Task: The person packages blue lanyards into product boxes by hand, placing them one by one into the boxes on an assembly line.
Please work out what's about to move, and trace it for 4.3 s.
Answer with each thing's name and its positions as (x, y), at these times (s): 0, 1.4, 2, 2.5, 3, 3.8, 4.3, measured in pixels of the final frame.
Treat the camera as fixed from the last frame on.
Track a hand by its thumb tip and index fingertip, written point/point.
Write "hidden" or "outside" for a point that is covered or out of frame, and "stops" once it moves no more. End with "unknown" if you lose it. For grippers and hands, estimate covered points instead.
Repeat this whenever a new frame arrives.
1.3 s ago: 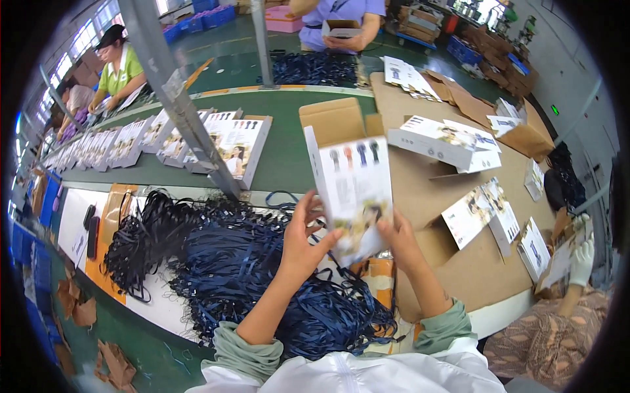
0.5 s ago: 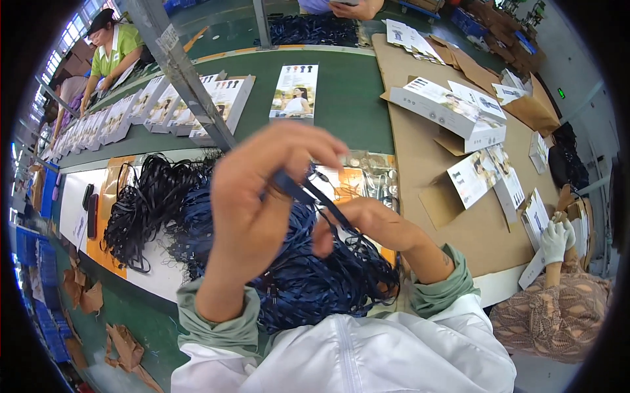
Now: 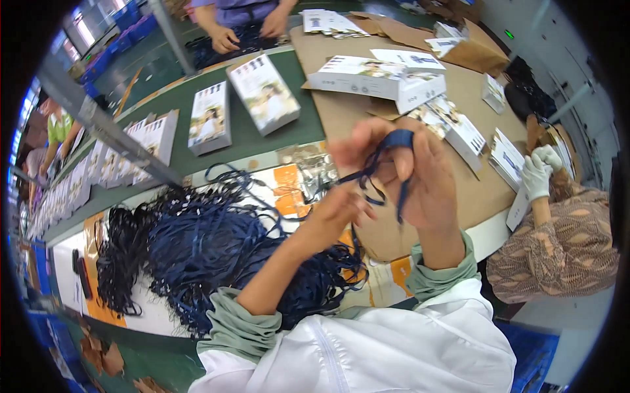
white printed fan box: (359, 77) (308, 185) (308, 109) (259, 92) stops
blue lanyard: hidden hidden hidden (283, 222) (358, 116) (451, 196) (460, 176)
left hand: (356, 203)/(365, 195) (270, 220)/(283, 209) (287, 260)/(291, 239) (275, 233)/(275, 229) (229, 100)/(235, 100) (446, 205)/(453, 202) (438, 193)/(445, 188)
right hand: (434, 140)/(402, 171) (362, 175)/(358, 140) (336, 123)/(331, 122) (294, 154)/(265, 157) (477, 146)/(447, 167) (464, 228)/(434, 172) (476, 169)/(463, 174)

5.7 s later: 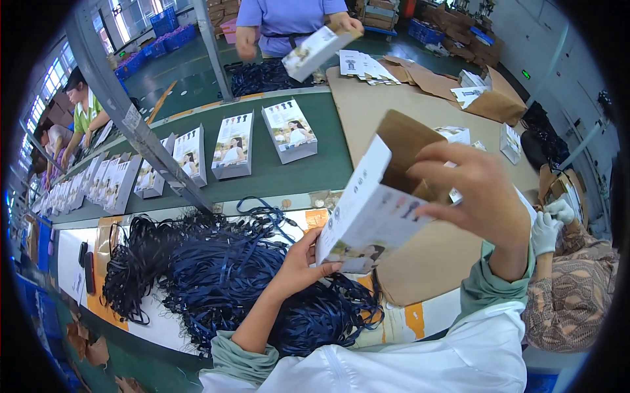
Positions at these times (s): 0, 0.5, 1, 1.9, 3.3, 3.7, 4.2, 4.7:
white printed fan box: (374, 201) (363, 132) (333, 125) (295, 130) stops
white printed fan box: hidden hidden hidden hidden (438, 190) (408, 193) (397, 145) (354, 127)
blue lanyard: hidden hidden (336, 277) (462, 218) (507, 135) hidden hidden hidden
left hand: (341, 266)/(332, 229) (348, 165)/(347, 167) (323, 137)/(322, 147) (454, 219)/(453, 230) (431, 183)/(439, 175) (395, 188)/(394, 183) (363, 272)/(368, 250) (369, 264)/(370, 260)
right hand: (424, 208)/(426, 182) (339, 295)/(336, 285) (342, 288)/(341, 283) (492, 230)/(457, 182) (518, 137)/(504, 126) (456, 205)/(461, 169) (424, 171)/(416, 165) (369, 138)/(374, 137)

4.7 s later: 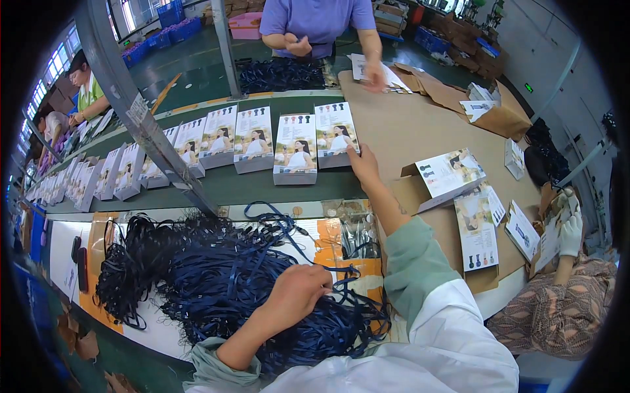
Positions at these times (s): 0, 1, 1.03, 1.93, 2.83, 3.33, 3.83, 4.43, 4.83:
white printed fan box: (337, 134) (276, 141) stops
white printed fan box: (476, 231) (476, 231) (476, 231) (476, 231) (404, 241) (359, 152) (357, 141) stops
blue lanyard: (337, 278) (473, 266) (465, 265) (486, 278) hidden hidden hidden hidden hidden
blue lanyard: hidden hidden hidden hidden hidden hidden (363, 301) (465, 270) (447, 235)
left hand: (326, 293)/(327, 289) (406, 283)/(417, 297) (419, 287)/(427, 295) (437, 286)/(439, 284) (357, 290)/(347, 265) (357, 188)/(353, 185) (352, 165)/(350, 168) (426, 222)/(432, 220) (456, 257)/(470, 263)
right hand: (348, 148)/(356, 146) (563, 209)/(531, 197) (537, 233)/(505, 206) (493, 270)/(481, 279) (492, 259)/(498, 226) (365, 318)/(363, 309) (367, 312)/(367, 307) (490, 261)/(474, 256) (499, 227)/(468, 212)

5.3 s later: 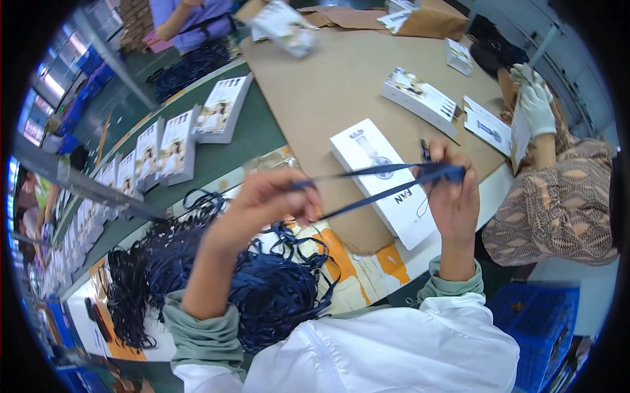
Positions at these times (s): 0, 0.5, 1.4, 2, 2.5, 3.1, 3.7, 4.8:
white printed fan box: (382, 177) (390, 177) (308, 187) (308, 83) (238, 101) (213, 113) stops
blue lanyard: (389, 179) (484, 189) hidden hidden hidden hidden hidden hidden
blue lanyard: hidden hidden hidden hidden (267, 239) (162, 198) (337, 162) (376, 173)
left hand: (303, 195)/(315, 195) (384, 208)/(424, 179) (272, 200)/(305, 171) (288, 270)/(290, 249) (262, 260)/(265, 253) (97, 183)/(98, 159) (307, 213)/(327, 201) (360, 197)/(362, 190)
right hand: (474, 176)/(442, 186) (507, 153)/(505, 174) (372, 200)/(372, 149) (328, 100)/(334, 91) (261, 108)/(266, 101) (287, 229)/(288, 234) (474, 43)/(403, 53) (388, 166)/(377, 174)

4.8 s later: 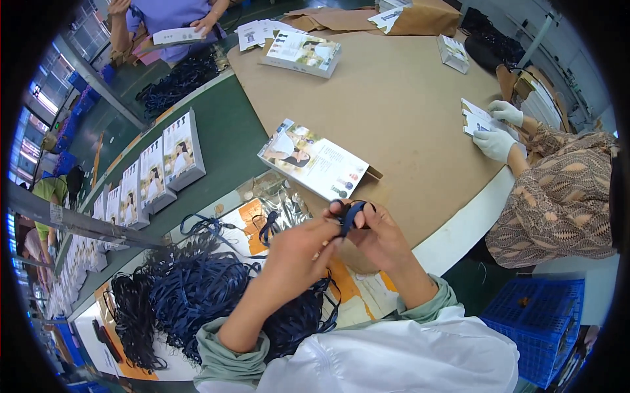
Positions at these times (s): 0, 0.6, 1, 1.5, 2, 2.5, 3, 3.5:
white printed fan box: (317, 163) (314, 154) (293, 204) (279, 120) (240, 115) (185, 164) stops
blue lanyard: (351, 216) (370, 152) hidden hidden hidden hidden hidden hidden
blue lanyard: hidden hidden hidden hidden hidden (284, 257) (280, 254) (334, 284)
left hand: (334, 244)/(336, 236) (273, 164)/(265, 157) (267, 231)/(275, 210) (306, 186)/(293, 173) (233, 168)/(225, 158) (245, 241)/(246, 224) (249, 259)/(246, 241) (292, 327)/(325, 327)
right hand: (365, 207)/(352, 217) (364, 172)/(357, 156) (409, 190)/(384, 159) (308, 170)/(317, 140) (278, 113)/(278, 114) (297, 265)/(287, 252) (295, 257)/(295, 250) (428, 139)/(412, 147)

